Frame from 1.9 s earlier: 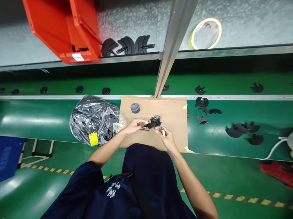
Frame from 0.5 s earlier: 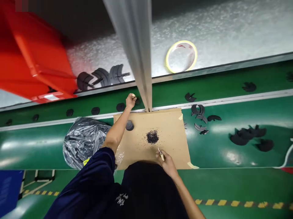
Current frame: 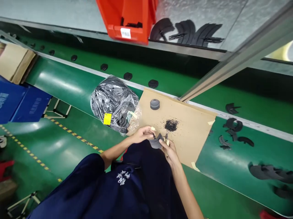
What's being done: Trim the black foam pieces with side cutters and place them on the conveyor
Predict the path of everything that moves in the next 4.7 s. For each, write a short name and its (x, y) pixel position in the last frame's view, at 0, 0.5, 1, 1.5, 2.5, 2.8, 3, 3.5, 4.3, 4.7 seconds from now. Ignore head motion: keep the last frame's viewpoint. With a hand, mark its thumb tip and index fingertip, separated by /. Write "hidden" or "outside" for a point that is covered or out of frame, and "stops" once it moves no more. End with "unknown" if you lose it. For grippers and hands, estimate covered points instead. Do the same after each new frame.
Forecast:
side cutters with cream handles: (167, 139) (167, 147) (166, 147) (168, 151) (166, 152) (167, 152) (166, 153) (166, 156) (166, 173) (167, 176)
black curved part with stem: (156, 142) (154, 149) (153, 150) (155, 154) (154, 155) (154, 155) (153, 154) (153, 157) (150, 164) (150, 166)
black foam disc: hidden hidden (126, 119) (137, 120) (151, 144) (152, 145) (152, 144) (152, 148) (147, 157) (147, 159)
left hand: (152, 134)/(153, 132) (120, 124)/(123, 123) (127, 124)/(128, 122) (136, 122)/(140, 119) (155, 142)/(157, 136) (155, 143)/(159, 137) (155, 143)/(159, 135) (155, 149)/(160, 143) (156, 164)/(161, 159) (156, 167)/(160, 160)
right hand: (159, 138)/(160, 139) (158, 144)/(161, 145) (157, 145)/(160, 145) (159, 148)/(162, 148) (156, 147)/(158, 149) (157, 147)/(159, 148) (156, 147)/(158, 148) (155, 151)/(157, 151) (157, 162)/(156, 159) (158, 162)/(156, 160)

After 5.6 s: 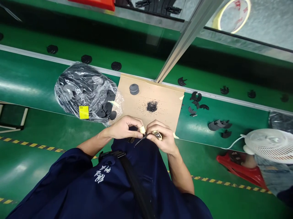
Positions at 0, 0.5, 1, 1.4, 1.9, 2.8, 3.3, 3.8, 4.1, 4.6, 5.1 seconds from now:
side cutters with cream handles: (157, 134) (160, 131) (155, 125) (153, 124) (160, 106) (152, 122) (157, 120) (157, 121) (156, 122) (161, 116) (161, 114)
black curved part with stem: (142, 133) (141, 126) (141, 124) (140, 125) (147, 110) (143, 118) (145, 120) (146, 122) (146, 123) (147, 123) (149, 116)
black foam disc: (140, 139) (140, 126) (139, 125) (137, 125) (145, 111) (142, 118) (145, 121) (145, 123) (145, 124) (147, 124) (148, 116)
left hand: (145, 136)/(142, 135) (146, 128)/(148, 120) (145, 126)/(146, 121) (146, 125)/(146, 120) (149, 111)/(153, 104) (145, 117)/(149, 114) (147, 120)/(149, 115) (147, 121)/(150, 116) (147, 121)/(149, 119) (148, 122)/(149, 118) (150, 116)/(153, 111)
right hand: (146, 136)/(146, 135) (151, 126)/(150, 125) (152, 123)/(148, 120) (153, 121)/(150, 120) (164, 108)/(163, 108) (151, 120)/(149, 119) (160, 120)/(153, 114) (157, 121)/(153, 115) (156, 122)/(153, 115) (162, 116)/(159, 114) (164, 114)/(163, 111)

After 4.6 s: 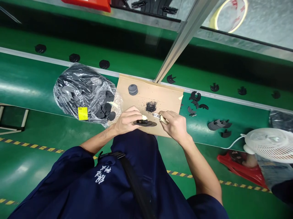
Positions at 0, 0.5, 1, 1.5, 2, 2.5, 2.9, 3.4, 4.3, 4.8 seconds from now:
side cutters with cream handles: (159, 117) (159, 114) (158, 118) (153, 112) (158, 111) (164, 122) (167, 125) (166, 123) (161, 116) (152, 118)
black curved part with stem: (145, 123) (147, 116) (145, 122) (139, 121) (131, 83) (124, 70) stops
black curved part with stem: (170, 79) (170, 79) (170, 79) (170, 79) (170, 79) (170, 79) (225, 59) (200, 65) (150, 78) (140, 116)
black foam disc: (146, 124) (147, 116) (144, 123) (138, 121) (131, 84) (123, 70) stops
left hand: (145, 122)/(146, 119) (148, 116)/(151, 112) (151, 113)/(147, 117) (152, 112)/(149, 114) (144, 79)/(142, 80) (157, 73)/(157, 72) (169, 77)/(168, 75) unknown
right hand: (160, 116)/(157, 115) (162, 114)/(161, 111) (152, 114)/(152, 116) (151, 108)/(150, 109) (157, 109)/(156, 109) (163, 120)/(161, 119) (165, 121)/(163, 121) (164, 119)/(162, 120) (158, 112)/(154, 112) (143, 115)/(145, 115)

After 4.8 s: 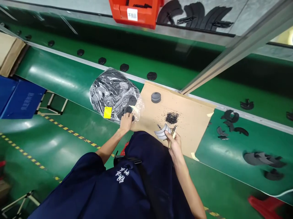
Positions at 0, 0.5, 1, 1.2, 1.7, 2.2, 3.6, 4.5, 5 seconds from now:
side cutters with cream handles: (173, 135) (174, 138) (179, 144) (179, 145) (178, 148) (182, 157) (181, 162) (180, 147) (180, 146)
black curved part with stem: (163, 133) (163, 137) (166, 140) (166, 140) (165, 143) (165, 147) (164, 151) (161, 145) (162, 143)
black foam disc: (131, 118) (153, 128) (161, 134) (161, 134) (162, 140) (160, 144) (159, 148) (158, 143) (160, 142)
left hand: (136, 120)/(136, 117) (153, 125)/(154, 121) (166, 133)/(166, 127) (167, 133)/(166, 126) (168, 142)/(166, 137) (169, 151)/(174, 142) (169, 153)/(173, 147) (168, 149)/(171, 142) (169, 147)/(172, 141)
right hand: (164, 130)/(166, 130) (165, 133)/(166, 135) (168, 138)/(169, 138) (168, 138)/(169, 138) (168, 143)/(169, 140) (170, 147)/(170, 146) (169, 150)/(170, 151) (175, 145)/(173, 140) (177, 144)/(173, 141)

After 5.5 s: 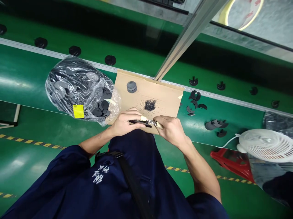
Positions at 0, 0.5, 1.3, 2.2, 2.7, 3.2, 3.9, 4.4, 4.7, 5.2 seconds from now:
side cutters with cream handles: (155, 123) (161, 107) (154, 115) (153, 122) (154, 122) (154, 121) (153, 123) (156, 112) (157, 112) (154, 125)
black curved part with stem: (141, 123) (151, 107) (144, 110) (142, 121) (142, 121) (142, 121) (142, 122) (143, 116) (143, 108) (131, 67)
black foam disc: (139, 123) (150, 108) (143, 110) (141, 122) (141, 123) (142, 122) (141, 123) (143, 117) (143, 109) (130, 68)
left hand: (146, 124)/(147, 119) (151, 111)/(156, 105) (145, 111)/(144, 106) (143, 123)/(144, 118) (141, 123)/(143, 118) (143, 124)/(143, 117) (142, 125)/(143, 119) (143, 118)/(147, 109) (145, 110)/(145, 106) (132, 69)/(132, 66)
right hand: (157, 121)/(154, 124) (163, 109)/(162, 106) (148, 114)/(147, 112) (152, 122)/(151, 120) (152, 122)/(151, 119) (154, 121)/(152, 118) (153, 121)/(151, 121) (158, 113)/(156, 112) (157, 115)/(158, 112) (152, 125)/(151, 124)

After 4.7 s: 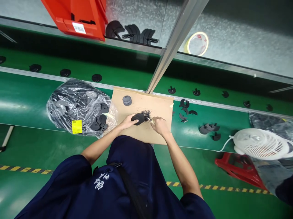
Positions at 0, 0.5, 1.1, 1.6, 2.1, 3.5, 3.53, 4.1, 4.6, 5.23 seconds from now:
side cutters with cream handles: (152, 121) (150, 134) (151, 132) (148, 130) (150, 130) (150, 134) (150, 133) (147, 118) (141, 127) (147, 129)
black curved part with stem: (138, 119) (125, 83) (116, 79) stops
black foam disc: (138, 119) (125, 84) (116, 79) stops
stack of dark foam discs: (127, 100) (127, 100) (131, 103) (124, 105) (136, 127) (137, 131) (136, 131) (131, 119) (131, 115) (134, 120)
left hand: (140, 119)/(140, 116) (126, 85)/(126, 83) (134, 102)/(132, 98) (126, 104)/(126, 103) (141, 130)/(139, 123) (140, 135)/(140, 128) (140, 134)/(139, 127) (132, 118)/(128, 113) (130, 115)/(127, 111) (136, 125)/(133, 120)
right hand: (152, 123)/(152, 121) (148, 134)/(147, 134) (150, 132)/(148, 129) (145, 130)/(145, 130) (145, 130)/(146, 129) (149, 133)/(150, 137) (148, 132)/(150, 136) (146, 121)/(147, 119) (136, 127)/(139, 128) (143, 127)/(145, 129)

